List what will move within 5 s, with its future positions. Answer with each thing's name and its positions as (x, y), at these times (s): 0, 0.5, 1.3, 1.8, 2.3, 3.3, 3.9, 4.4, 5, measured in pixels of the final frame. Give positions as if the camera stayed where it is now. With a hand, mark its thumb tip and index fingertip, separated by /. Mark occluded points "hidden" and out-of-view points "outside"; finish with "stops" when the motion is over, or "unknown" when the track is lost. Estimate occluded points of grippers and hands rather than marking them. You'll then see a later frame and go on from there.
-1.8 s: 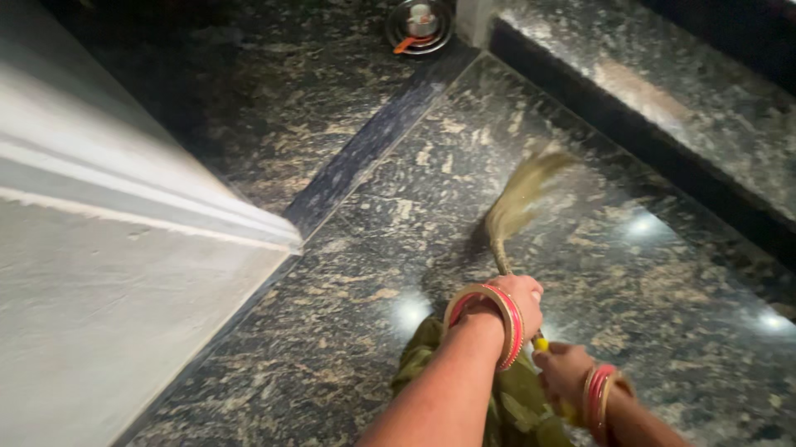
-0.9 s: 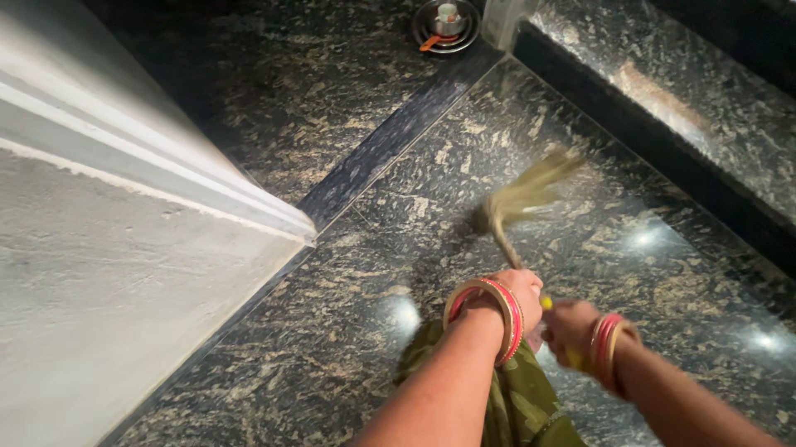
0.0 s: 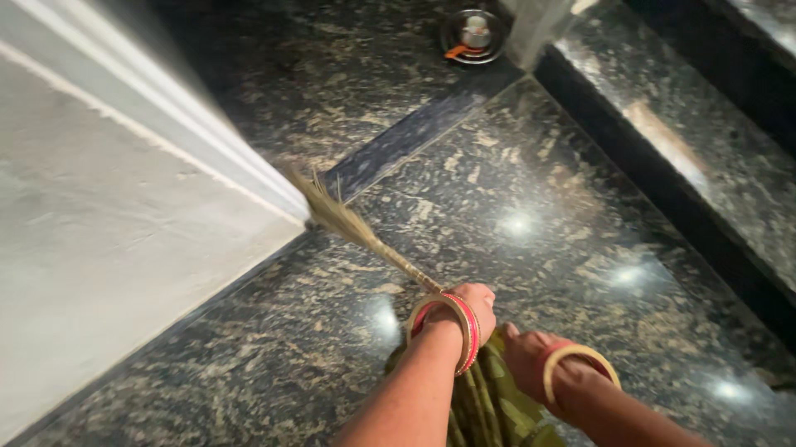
grass broom with yellow handle: (404, 264) (413, 228) (374, 195) (432, 180) (420, 190) (489, 170) (427, 228) (497, 221) (424, 271)
left hand: (488, 301)/(492, 298) (445, 300)/(450, 302) (413, 275)/(415, 251) (428, 271)/(429, 251) (453, 263)/(453, 253) (496, 253)/(493, 242) (497, 265)/(494, 251) (499, 284)/(499, 281) (497, 284)/(486, 278)
right hand: (508, 357)/(514, 350) (469, 311)/(478, 315) (441, 232)/(446, 230) (469, 209)/(477, 220) (469, 247)/(474, 259) (535, 208)/(537, 220) (515, 312)/(512, 298) (581, 317)/(584, 306) (540, 331)/(529, 323)

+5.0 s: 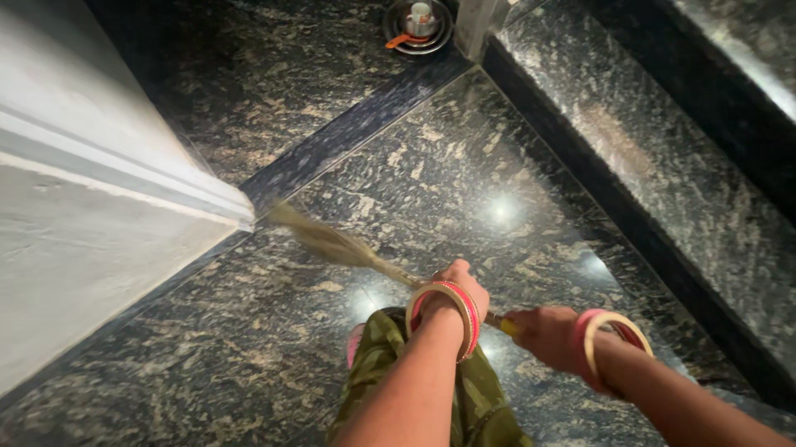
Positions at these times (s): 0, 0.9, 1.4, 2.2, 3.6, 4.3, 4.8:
grass broom with yellow handle: (400, 274) (465, 243) (527, 253) (474, 270) (535, 233) (506, 264) (499, 266)
left hand: (473, 289)/(463, 282) (488, 282)/(489, 267) (499, 284)/(501, 273) (514, 287)/(518, 279) (516, 284)/(519, 277) (523, 288)/(524, 278) (529, 293)/(530, 286)
right hand: (516, 337)/(507, 328) (563, 332)/(561, 333) (644, 337)/(643, 322) (596, 415)/(587, 391) (581, 299)/(581, 301) (582, 357)/(576, 356) (621, 377)/(606, 369)

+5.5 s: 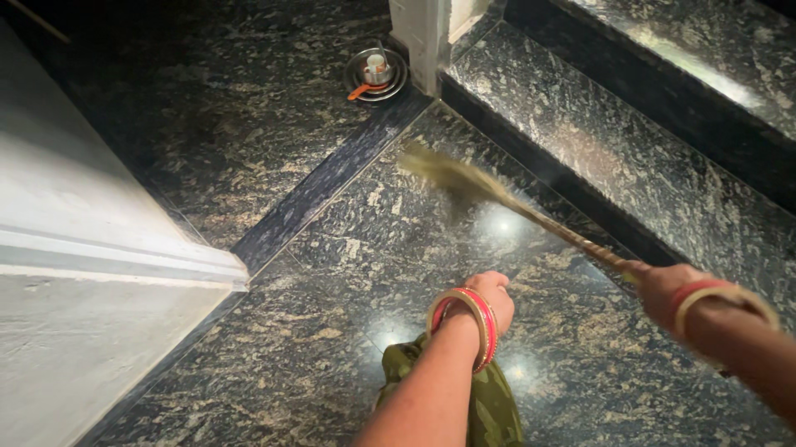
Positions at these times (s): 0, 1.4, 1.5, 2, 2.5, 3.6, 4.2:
grass broom with yellow handle: (547, 223) (589, 429) outside (490, 418) (529, 416) outside (683, 426)
left hand: (501, 290)/(504, 282) (555, 400)/(556, 406) (571, 422)/(575, 423) (510, 385)/(521, 387) (497, 400)/(506, 404) outside (677, 441)/(683, 436)
right hand: (664, 298)/(635, 277) outside outside outside outside outside outside

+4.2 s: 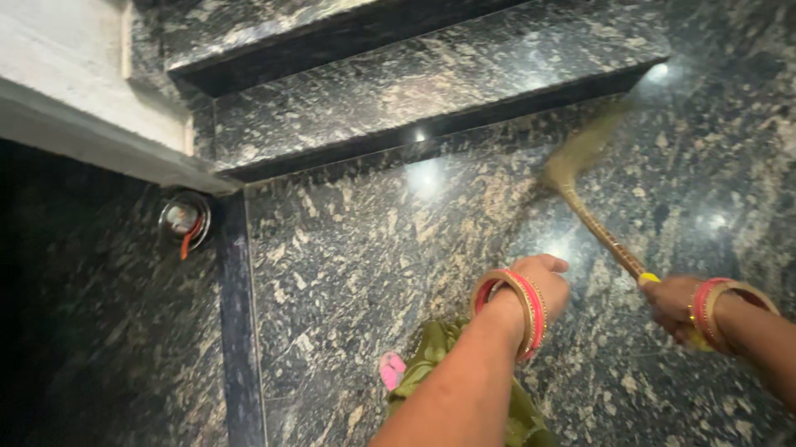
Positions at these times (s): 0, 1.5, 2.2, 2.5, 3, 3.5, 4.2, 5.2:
grass broom with yellow handle: (595, 226) (408, 259) (497, 319) (641, 437) outside (458, 400) outside outside
left hand: (555, 287)/(565, 269) (382, 313)/(395, 301) (500, 376)/(515, 377) outside outside outside outside outside
right hand: (641, 282)/(655, 316) (467, 310)/(476, 331) outside outside outside outside outside outside

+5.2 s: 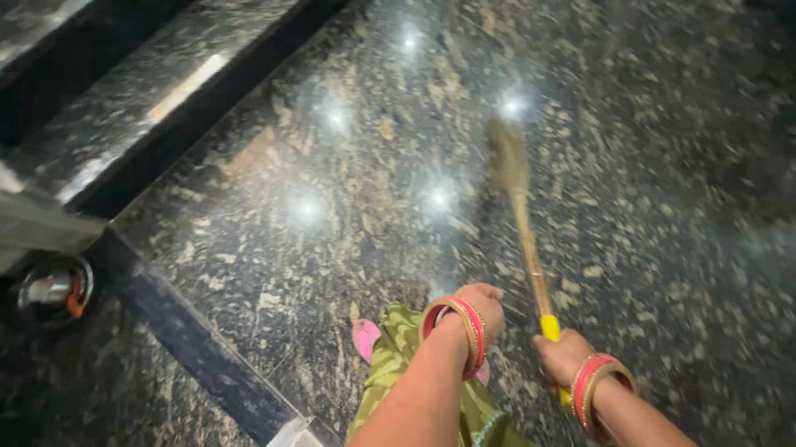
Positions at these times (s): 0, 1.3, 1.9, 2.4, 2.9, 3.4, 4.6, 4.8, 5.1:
grass broom with yellow handle: (531, 255) (455, 259) (483, 288) (332, 247) (444, 196) (376, 190) (326, 150) (350, 107) (410, 92)
left hand: (495, 309)/(504, 296) (516, 343)/(516, 319) (455, 313)/(464, 293) (395, 286)/(400, 269) (390, 251)/(403, 235) (379, 216)/(389, 206) (362, 144)/(372, 137) (348, 133)/(357, 118) (332, 114)/(346, 101)
right hand: (535, 337)/(543, 359) (518, 346)/(528, 347) (517, 355)/(528, 360) (411, 299)/(419, 296) (464, 254)/(472, 262) (437, 236)/(451, 237) (410, 168)/(423, 168) (419, 149)/(429, 151) (440, 122)/(453, 134)

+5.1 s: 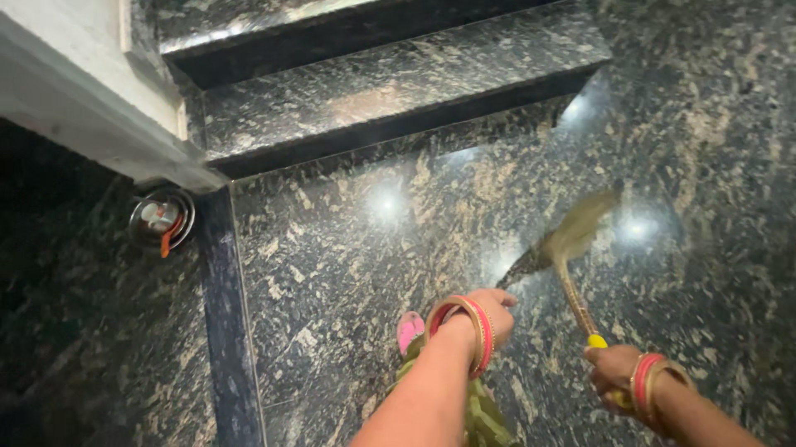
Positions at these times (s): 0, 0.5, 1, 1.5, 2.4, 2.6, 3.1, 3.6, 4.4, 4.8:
grass broom with yellow handle: (571, 292) (453, 232) (520, 235) (462, 219) (438, 133) (437, 135) (553, 100) (670, 88) (529, 74) (542, 64)
left hand: (496, 322)/(514, 303) (462, 274)/(483, 264) (482, 264)/(499, 248) (463, 260)/(477, 245) (442, 153)/(452, 174) (353, 166)/(388, 196) (525, 82)/(516, 120) (640, 75)/(609, 88) (582, 76)/(556, 88) (543, 67)/(526, 77)
right hand: (585, 348)/(592, 371) (502, 302)/(515, 312) (575, 335)/(578, 343) (515, 281)/(526, 289) (523, 216)/(535, 209) (527, 208)/(541, 203) (606, 187)/(616, 188) (676, 127)/(682, 149) (603, 101)/(604, 100) (609, 107)/(617, 106)

